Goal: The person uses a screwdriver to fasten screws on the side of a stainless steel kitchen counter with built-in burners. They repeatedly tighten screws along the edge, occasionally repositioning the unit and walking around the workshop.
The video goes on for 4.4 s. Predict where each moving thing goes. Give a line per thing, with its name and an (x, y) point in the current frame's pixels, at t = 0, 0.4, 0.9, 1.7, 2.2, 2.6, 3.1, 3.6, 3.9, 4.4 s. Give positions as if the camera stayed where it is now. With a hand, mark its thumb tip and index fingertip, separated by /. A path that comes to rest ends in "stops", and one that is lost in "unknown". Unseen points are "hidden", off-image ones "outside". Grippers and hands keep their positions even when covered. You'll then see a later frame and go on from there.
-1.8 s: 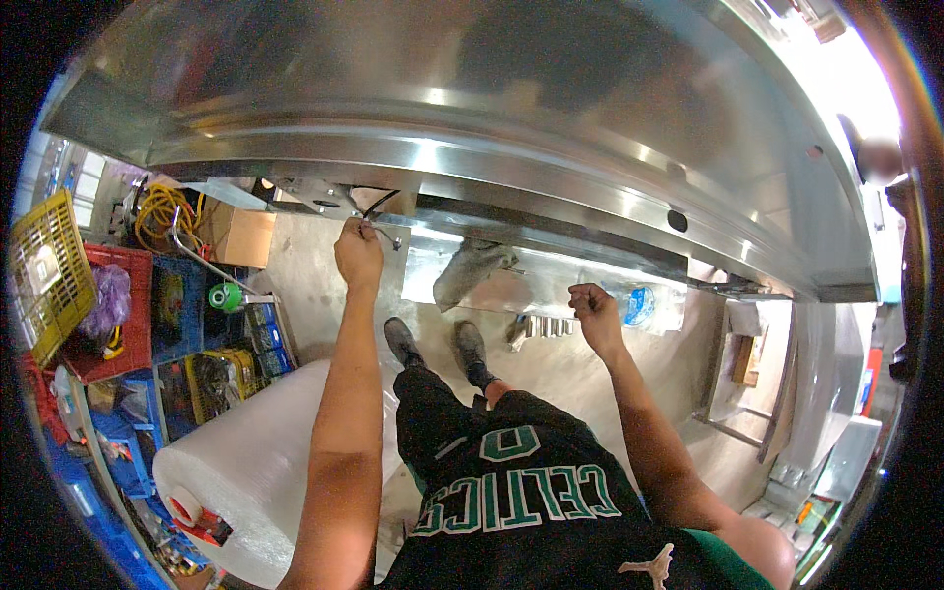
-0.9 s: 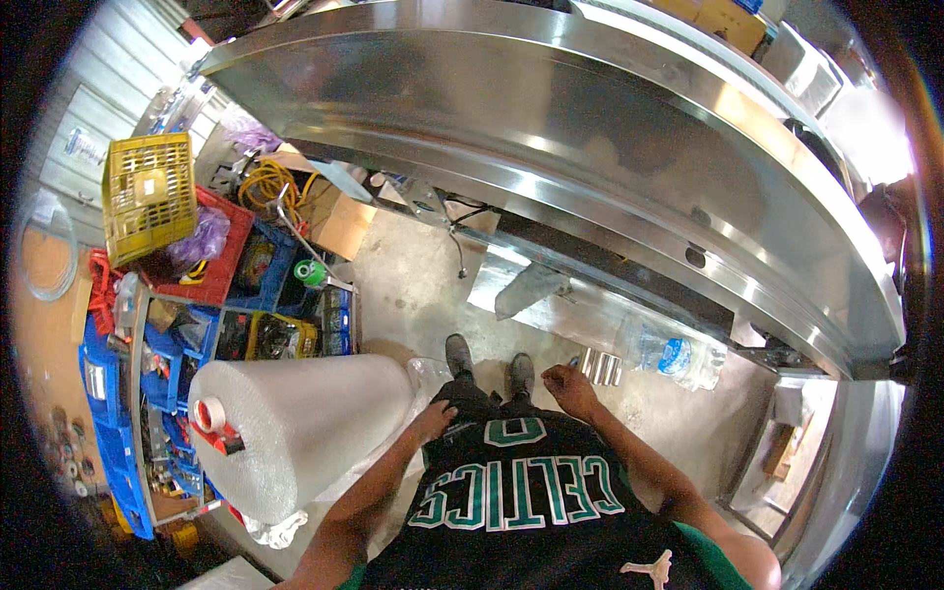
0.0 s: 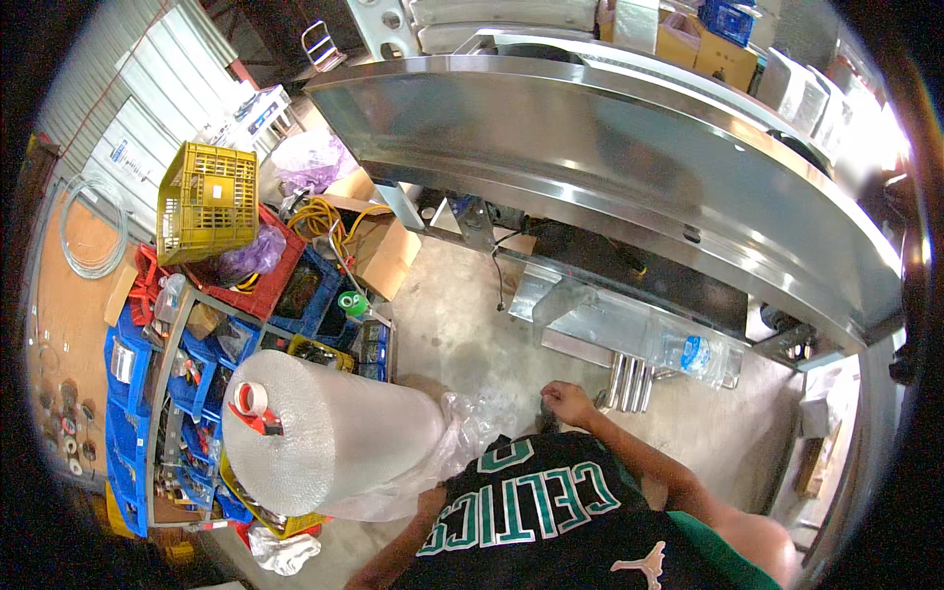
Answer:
metal cutting tool with yellow handle: hidden hidden (420, 467) (565, 295) (535, 267) (527, 261) (522, 264) (522, 287) (537, 314) (540, 381)
left hand: (444, 491)/(443, 485) (449, 506)/(447, 507) (400, 455)/(393, 458) (498, 257)/(491, 258) (495, 262)/(494, 265) (497, 263)/(495, 267) (498, 265)/(495, 268) (490, 271)/(487, 272) (455, 365)/(453, 367) (495, 394)/(497, 385)
right hand: (544, 397)/(544, 394) (530, 453)/(531, 449) (521, 449)/(525, 423) (570, 300)/(563, 293) (553, 281)/(552, 272) (536, 266)/(547, 265) (525, 268)/(534, 266) (535, 297)/(546, 293) (544, 319)/(557, 322) (546, 388)/(553, 394)

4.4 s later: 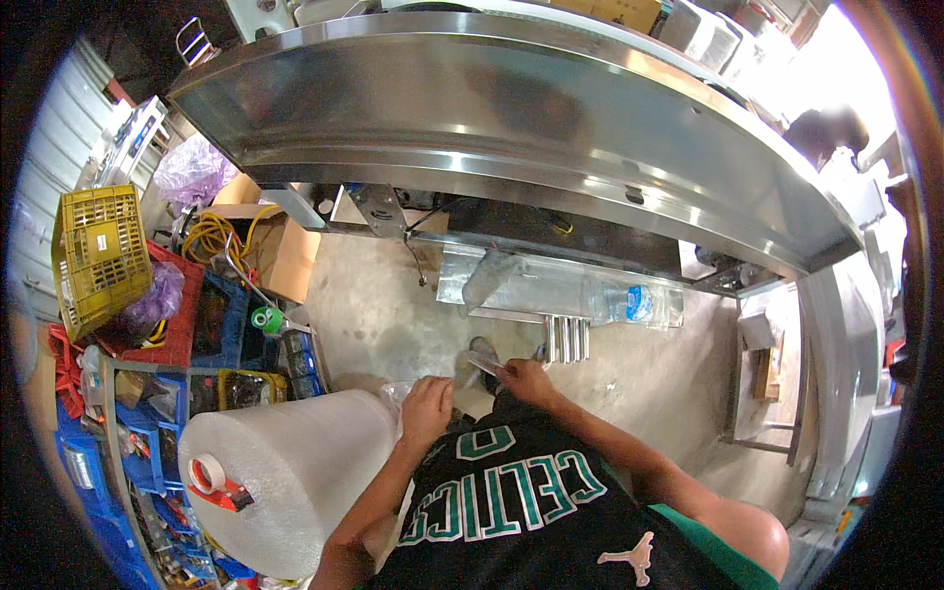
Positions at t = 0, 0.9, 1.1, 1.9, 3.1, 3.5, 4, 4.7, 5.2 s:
black and yellow screwdriver: (559, 224) (559, 224) (559, 224) (559, 224) (559, 224) (559, 224) hidden hidden (599, 397)
left hand: (449, 394)/(448, 383) (406, 469)/(403, 449) (401, 472)/(398, 458) (417, 459)/(422, 458) (408, 478)/(413, 477) (415, 481)/(417, 479) (507, 300)/(500, 297) (516, 300)/(508, 306) (501, 390)/(500, 389)
right hand: (497, 371)/(505, 374) (461, 390)/(461, 382) (488, 351)/(485, 352) (530, 281)/(528, 272) (525, 279)/(531, 274) (545, 274)/(546, 270) (564, 232)/(567, 220) (562, 244)/(567, 236) (592, 391)/(585, 405)

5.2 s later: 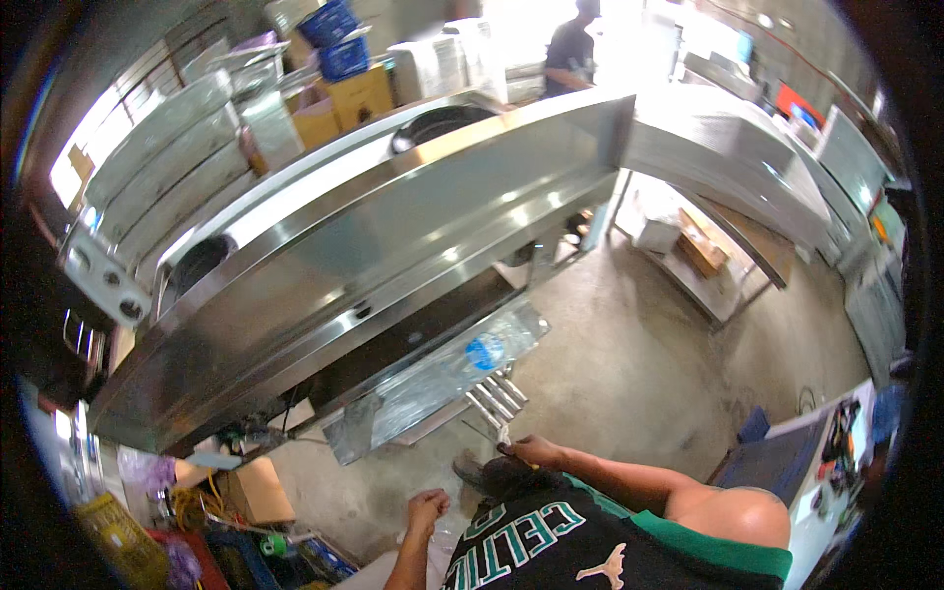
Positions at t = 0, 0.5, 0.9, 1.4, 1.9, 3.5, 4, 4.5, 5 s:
black and yellow screwdriver: (506, 448) (638, 361) (732, 288) (720, 225) (705, 215) (532, 82) (476, 65) (412, 82) (389, 102)
left hand: (442, 493)/(442, 492) (597, 395)/(606, 396) (708, 317)/(716, 319) (692, 265)/(696, 267) (670, 258)/(673, 268) (581, 163)/(589, 165) (531, 102)/(533, 106) (477, 72)/(481, 75) (420, 79)/(421, 82)
right hand: (501, 447)/(510, 458) (633, 379)/(626, 389) (725, 314)/(724, 312) (716, 246)/(711, 249) (706, 233)/(696, 236) (538, 96)/(534, 100) (480, 74)/(476, 77) (417, 87)/(414, 92) (391, 104)/(390, 110)

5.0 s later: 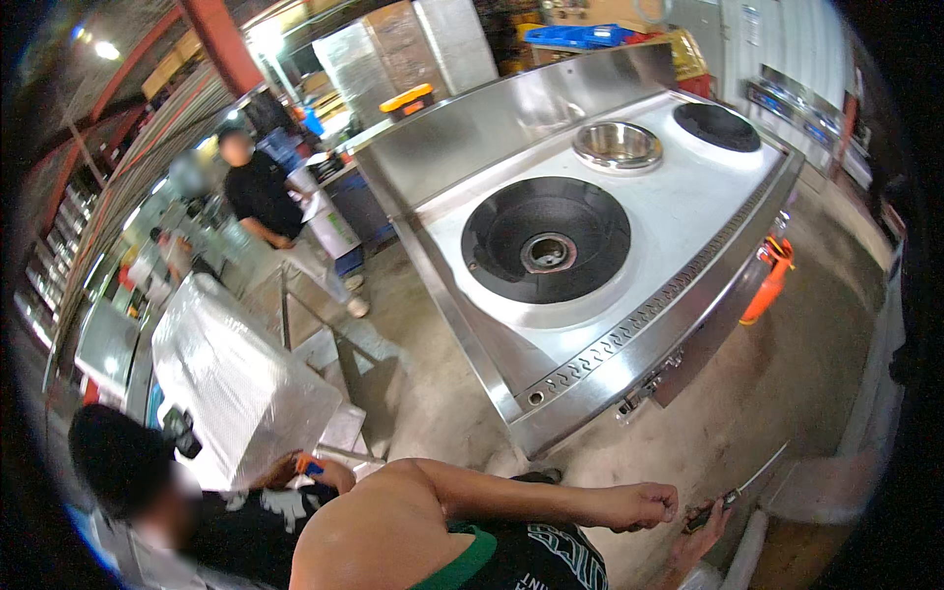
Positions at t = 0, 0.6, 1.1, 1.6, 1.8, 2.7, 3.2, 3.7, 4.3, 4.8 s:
black and yellow screwdriver: (733, 494) (801, 425) (857, 347) (881, 278) (876, 250) (835, 158) (780, 121) (739, 109) (705, 96) (694, 98)
small silver screw: hidden hidden (860, 290) (879, 232) (870, 209) (822, 130) (765, 100) (726, 94) (687, 91) (677, 94)
left hand: (670, 519)/(666, 521) (776, 379)/(778, 376) (858, 282)/(860, 288) (877, 227)/(877, 230) (869, 205)/(869, 207) (822, 130)/(823, 132) (766, 100)/(766, 102) (726, 93)/(726, 95) (687, 90)/(687, 92) (678, 93)/(678, 95)
right hand: (725, 501)/(724, 493) (793, 442)/(795, 434) (861, 361)/(859, 353) (885, 285)/(880, 283) (882, 254)/(875, 256) (842, 157)/(835, 163) (787, 121)/(780, 125) (746, 108)/(740, 110) (714, 98)/(708, 95) (702, 98)/(696, 96)

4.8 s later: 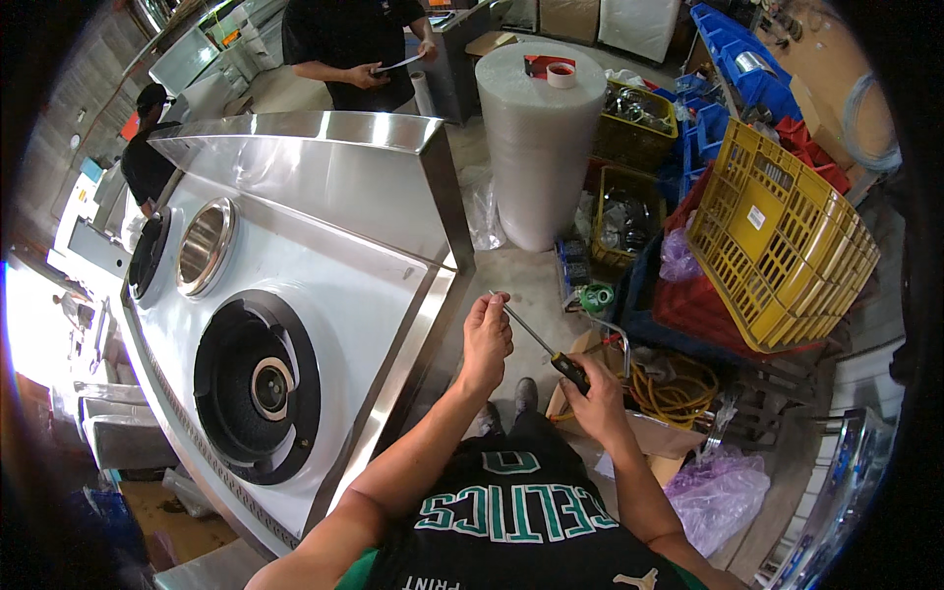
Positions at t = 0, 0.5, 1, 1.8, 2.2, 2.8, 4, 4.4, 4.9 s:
black and yellow screwdriver: (550, 353) (575, 317) (491, 230) (492, 248) (483, 248) (481, 249) (479, 245) (508, 240) (566, 302)
small silver screw: (493, 296) (398, 217) (449, 66) (437, 75) (440, 74) (433, 79) (435, 84) (438, 76) (465, 196)
left hand: (498, 296)/(507, 301) (411, 223)/(419, 216) (450, 73)/(435, 77) (438, 84)/(422, 89) (441, 81)/(422, 84) (437, 81)/(420, 85) (436, 86)/(419, 93) (440, 81)/(422, 86) (455, 234)/(460, 220)
right hand: (566, 380)/(573, 358) (564, 335)/(564, 327) (479, 254)/(468, 242) (457, 288)/(469, 250) (453, 287)/(464, 256) (455, 283)/(467, 251) (456, 285)/(465, 254) (485, 278)/(496, 259) (570, 328)/(575, 313)

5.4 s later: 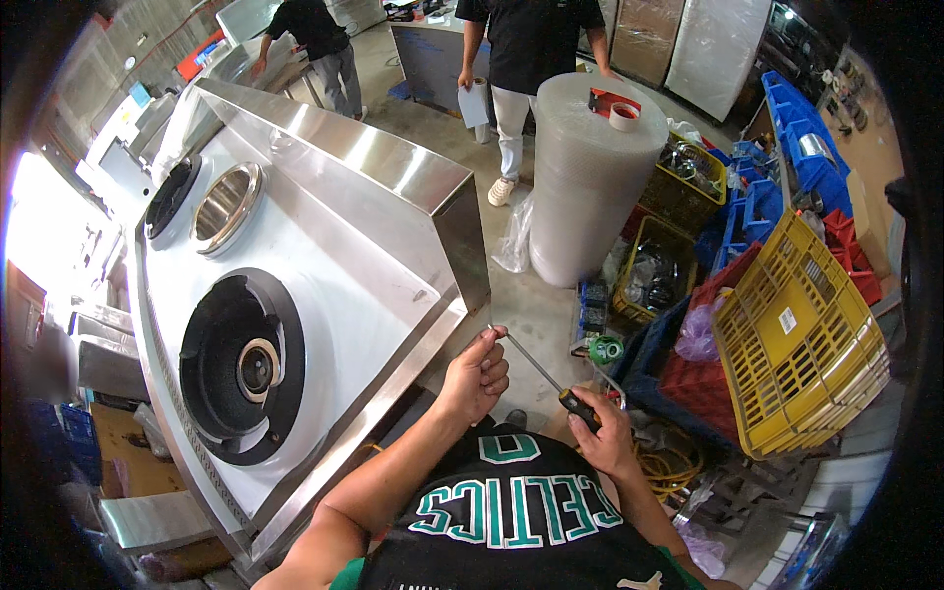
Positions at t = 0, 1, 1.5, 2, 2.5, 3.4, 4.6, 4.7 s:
black and yellow screwdriver: (558, 388) (548, 385) (547, 386) (541, 380) (543, 373) stops
small silver screw: (496, 329) (488, 324) (487, 326) (481, 317) (478, 314) hidden hidden hidden
left hand: (487, 331)/(501, 335) (487, 326)/(500, 328) (486, 327)/(499, 327) (477, 320)/(491, 318) (476, 316)/(490, 313) (516, 336)/(528, 348) (516, 333)/(533, 351) (518, 336)/(535, 354)
right hand: (572, 417)/(575, 389) (565, 414)/(569, 385) (565, 414)/(568, 385) (557, 406)/(560, 377) (558, 398)/(560, 368) (570, 400)/(580, 380) (589, 394)/(583, 398) (586, 394)/(576, 404)

